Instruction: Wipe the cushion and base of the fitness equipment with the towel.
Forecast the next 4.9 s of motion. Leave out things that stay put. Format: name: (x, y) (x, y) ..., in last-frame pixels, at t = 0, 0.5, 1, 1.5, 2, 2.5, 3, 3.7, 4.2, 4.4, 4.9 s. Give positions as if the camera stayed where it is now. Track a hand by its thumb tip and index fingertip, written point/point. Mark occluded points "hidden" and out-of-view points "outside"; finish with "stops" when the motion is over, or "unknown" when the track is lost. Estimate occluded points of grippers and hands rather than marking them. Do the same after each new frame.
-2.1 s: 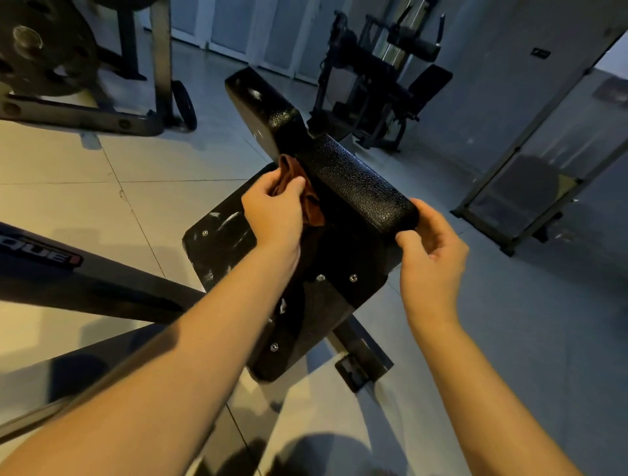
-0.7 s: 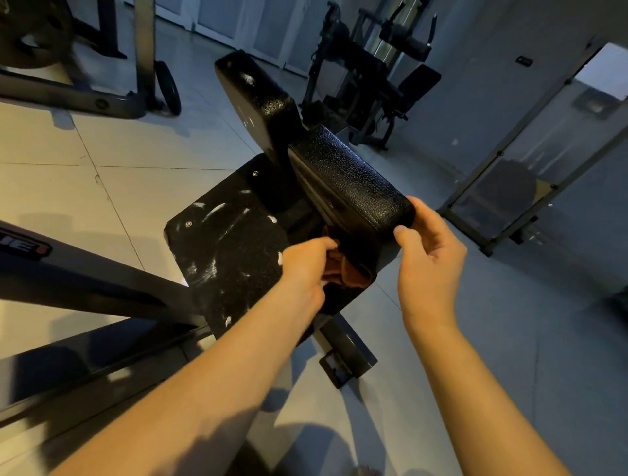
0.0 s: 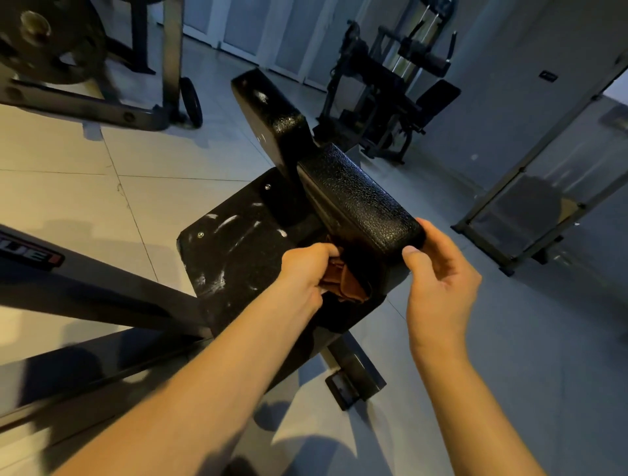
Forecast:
brown towel: (339, 279) (343, 283) (317, 259) (303, 216) (303, 209) (313, 236) (307, 224) (335, 244) (345, 253) (321, 204) (344, 248)
left hand: (338, 255)/(335, 252) (344, 265)/(346, 259) (316, 241)/(316, 236) (298, 198)/(299, 193) (295, 188)/(295, 181) (313, 225)/(317, 217) (309, 212)/(312, 199) (336, 238)/(348, 233) (342, 243)/(352, 235) (322, 200)/(320, 186) (338, 229)/(338, 224)
right hand: (410, 248)/(414, 220) (408, 247)/(412, 217) (410, 247)/(404, 219) (409, 245)/(402, 217) (409, 245)/(404, 216) (409, 246)/(404, 216) (410, 246)/(405, 213) (409, 246)/(404, 215) (409, 245)/(403, 216) (406, 246)/(401, 214) (406, 248)/(409, 216)

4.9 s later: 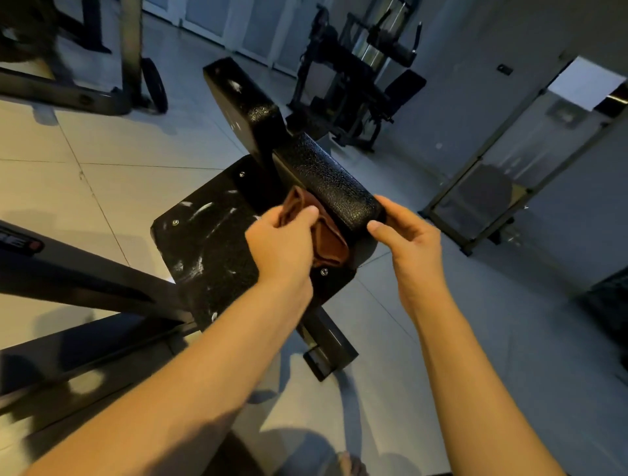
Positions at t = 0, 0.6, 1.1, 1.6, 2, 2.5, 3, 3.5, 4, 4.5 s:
brown towel: (317, 228) (331, 269) (334, 280) (332, 281) (294, 223) (287, 186) (312, 237) (297, 229) (276, 202) (271, 193)
left hand: (312, 211)/(311, 206) (323, 248)/(319, 244) (326, 263)/(327, 260) (326, 262)/(327, 255) (294, 211)/(290, 208) (277, 166)/(272, 168) (305, 214)/(302, 211) (289, 218)/(292, 210) (265, 192)/(265, 187) (256, 188)/(269, 173)

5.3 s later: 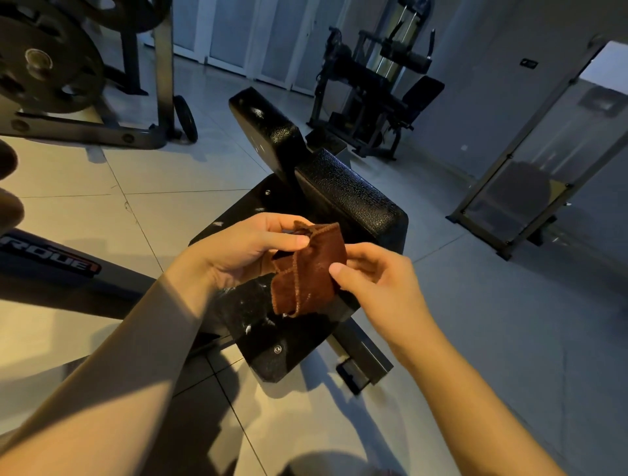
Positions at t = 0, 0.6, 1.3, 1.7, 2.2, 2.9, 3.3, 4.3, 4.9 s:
brown towel: (307, 270) (328, 282) (293, 253) (307, 211) (303, 200) (318, 207) (313, 229) (324, 226) (334, 244)
left hand: (311, 243)/(326, 241) (302, 265)/(305, 283) (291, 243)/(285, 242) (313, 213)/(317, 208) (311, 206)/(316, 205) (325, 207)/(320, 189) (315, 220)/(305, 208) (342, 229)/(337, 214) (339, 239)/(336, 227)
right hand: (333, 265)/(330, 249) (339, 275)/(340, 266) (387, 240)/(395, 221) (380, 229)/(397, 207) (380, 229)/(398, 208) (390, 223)/(394, 211) (403, 211)/(391, 218) (400, 218)/(392, 216) (400, 216)/(393, 213)

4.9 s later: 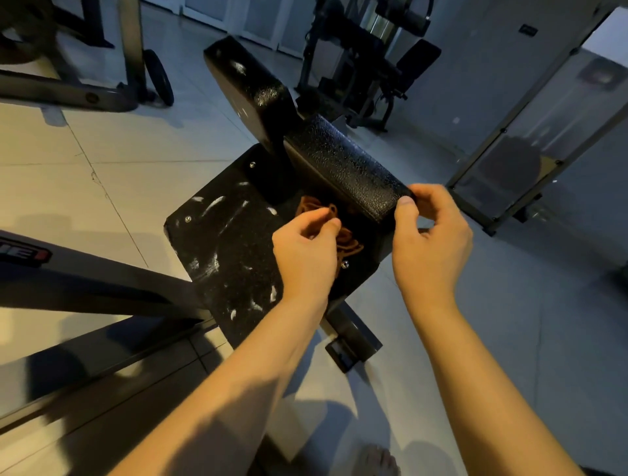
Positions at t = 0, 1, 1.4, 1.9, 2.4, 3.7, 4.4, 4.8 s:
brown towel: (329, 228) (346, 264) (344, 300) (297, 310) (287, 291) (298, 293) (321, 289) (319, 291)
left hand: (334, 223)/(331, 208) (344, 256)/(348, 246) (335, 293)/(345, 289) (291, 296)/(294, 293) (265, 284)/(269, 288) (280, 274)/(271, 261) (326, 277)/(309, 262) (316, 270)/(313, 264)
right hand: (408, 199)/(399, 194) (416, 209)/(405, 211) (374, 278)/(366, 285) (314, 304)/(310, 293) (318, 284)/(319, 286) (320, 289)/(329, 282) (352, 314)/(349, 283) (346, 310)/(347, 281)

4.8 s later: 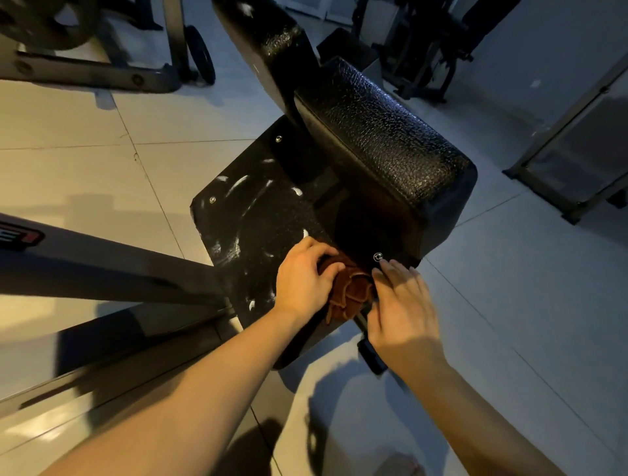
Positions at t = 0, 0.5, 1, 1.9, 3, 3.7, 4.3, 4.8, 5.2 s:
brown towel: (344, 287) (324, 276) (270, 279) (324, 251) (270, 288) (349, 268) (344, 280) (353, 279) (300, 224)
left hand: (342, 261)/(338, 254) (311, 255)/(307, 254) (251, 264)/(252, 267) (326, 251)/(319, 236) (270, 288)/(265, 277) (351, 258)/(352, 241) (349, 274)/(351, 255) (353, 265)/(357, 252) (305, 229)/(306, 214)
right hand: (376, 310)/(380, 275) (373, 305)/(376, 274) (375, 301)/(374, 274) (370, 307)/(370, 278) (368, 306)/(370, 281) (345, 313)/(384, 264) (348, 315)/(383, 265) (346, 314)/(382, 269) (343, 317)/(379, 269)

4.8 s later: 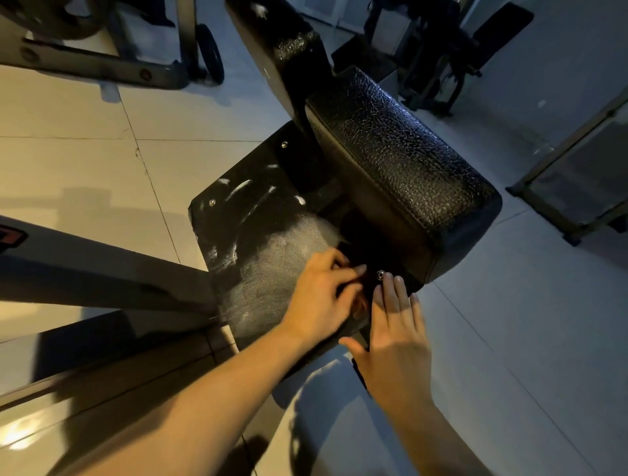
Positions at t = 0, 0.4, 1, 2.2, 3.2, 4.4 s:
brown towel: (353, 296) (302, 234) (307, 262) (295, 300) (264, 294) (315, 277)
left hand: (354, 282)/(359, 268) (305, 239)/(308, 224) (312, 262)/(310, 245) (297, 313)/(302, 290) (265, 299)/(260, 277) (312, 290)/(322, 265)
right hand: (344, 332)/(384, 287) (340, 335)/(381, 287) (342, 338)/(380, 289) (341, 335)/(380, 286) (342, 336)/(381, 288) (335, 343)/(378, 287)

